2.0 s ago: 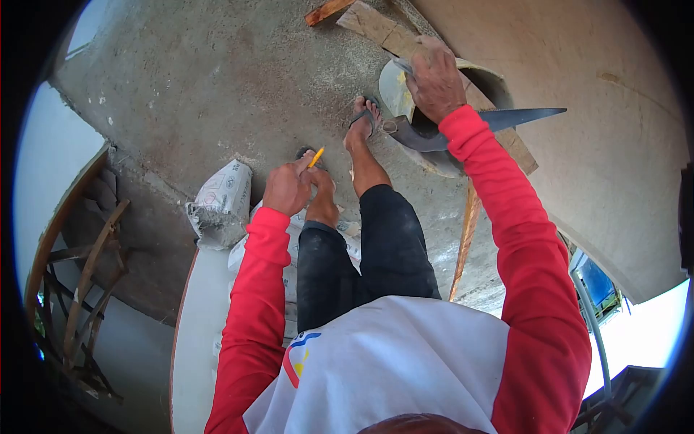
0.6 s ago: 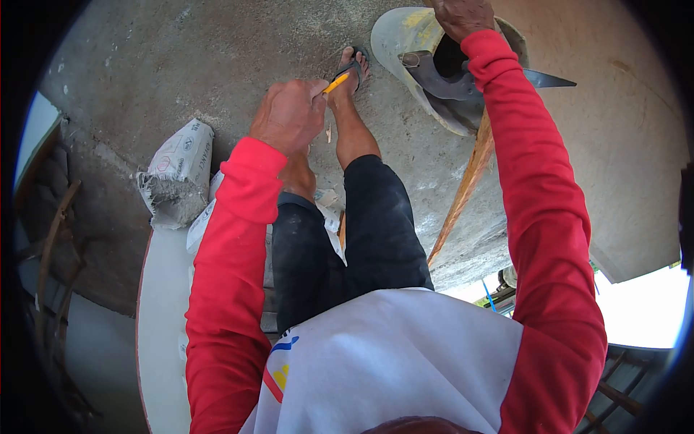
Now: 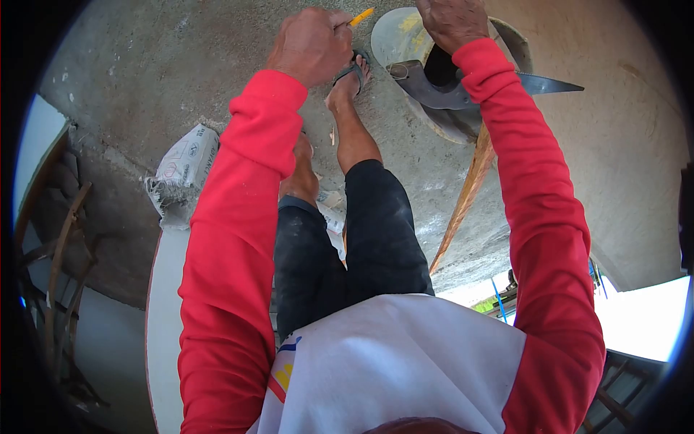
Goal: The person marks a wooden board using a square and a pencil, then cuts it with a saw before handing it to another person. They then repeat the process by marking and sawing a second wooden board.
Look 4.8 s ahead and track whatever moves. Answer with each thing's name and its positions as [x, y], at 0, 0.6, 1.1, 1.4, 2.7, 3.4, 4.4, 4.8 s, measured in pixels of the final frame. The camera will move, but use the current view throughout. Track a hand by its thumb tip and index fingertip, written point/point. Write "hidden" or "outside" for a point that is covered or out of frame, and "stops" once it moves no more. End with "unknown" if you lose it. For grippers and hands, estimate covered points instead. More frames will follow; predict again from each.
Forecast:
yellow pencil: [360, 17] [366, 14] [366, 6] outside hidden hidden hidden hidden
hand saw with dark handle: [455, 95] [455, 95] [455, 95] [455, 95] [455, 95] [455, 95] [455, 95] [513, 86]
flat pale wooden board: [498, 47] [498, 47] [498, 47] [498, 47] [498, 47] [498, 47] [498, 47] [508, 59]
left hand: [342, 27]/[343, 18] [352, 23]/[352, 15] [348, 17]/[346, 10] [348, 11]/outside unknown
right hand: [427, 4]/outside [426, 5]/outside [424, 4]/outside [425, 4]/outside [427, 225]/[443, 217] [577, 157]/[547, 114] [491, 167]/[504, 150] [521, 126]/[538, 104]

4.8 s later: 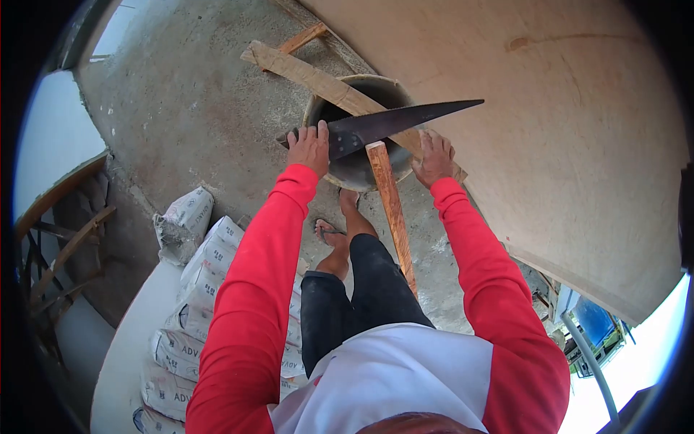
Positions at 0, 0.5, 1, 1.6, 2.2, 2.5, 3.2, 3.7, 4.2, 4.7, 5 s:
hand saw with dark handle: [380, 124] [338, 110] [267, 167] [263, 170] [269, 177] [242, 160] [261, 133] [249, 157] [247, 172] [249, 155] [269, 103]
flat pale wooden board: [352, 101] [357, 103] [330, 111] [330, 111] [330, 111] [330, 111] [276, 88] [272, 87] stops
left hand: [323, 156]/[323, 122] [293, 191]/[283, 153] [260, 223]/[244, 199] [251, 230]/[246, 213] [258, 229]/[250, 209] [238, 216]/[225, 193] [248, 179]/[238, 165] [225, 228]/[221, 214] [226, 246]/[221, 231] [226, 222]/[222, 209] [248, 143]/[245, 142]
right hand: [415, 161]/[422, 133] [420, 154]/[422, 127] [383, 307]/[378, 292] [353, 393]/[358, 390] [497, 251]/[497, 263] [347, 61]/[355, 62] [284, 78]/[294, 86] [286, 80]/[298, 87] [284, 96]/[296, 85] [293, 104]/[298, 86] [293, 102]/[298, 86]

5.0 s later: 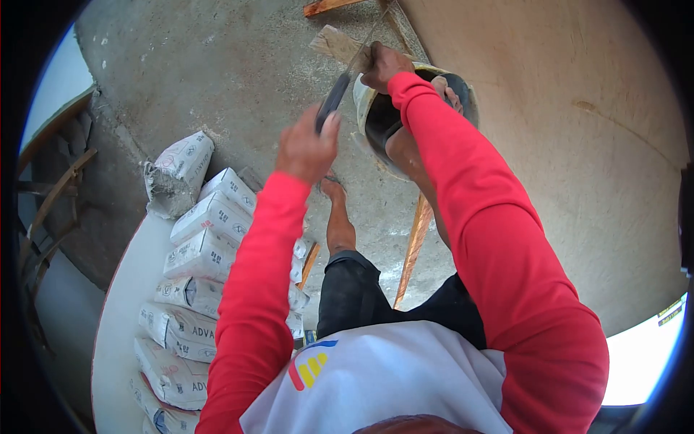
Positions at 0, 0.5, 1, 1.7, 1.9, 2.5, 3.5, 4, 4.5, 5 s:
hand saw with dark handle: [349, 72] [336, 96] [326, 123] [367, 46] [315, 149] [304, 167] [302, 161] [305, 150] [310, 138] [314, 130]
left hand: [334, 123]/[322, 117] [318, 159]/[309, 147] [312, 192]/[299, 173] [351, 89]/[341, 87] [302, 235]/[287, 210] [287, 259]/[274, 234] [291, 237]/[275, 212] [292, 232]/[279, 209] [297, 218]/[282, 194] [304, 204]/[289, 182]

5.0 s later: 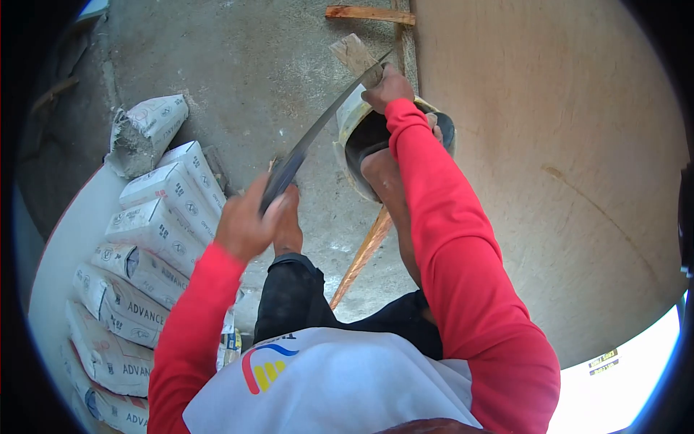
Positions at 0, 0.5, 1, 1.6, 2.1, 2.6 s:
hand saw with dark handle: [316, 129] [335, 108] [362, 81] [325, 118] [336, 106] [346, 94]
left hand: [285, 198]/[274, 173] [310, 164]/[295, 146] [332, 135]/[317, 123] [290, 189]/[280, 165] [304, 170]/[291, 146] [316, 155]/[299, 140]

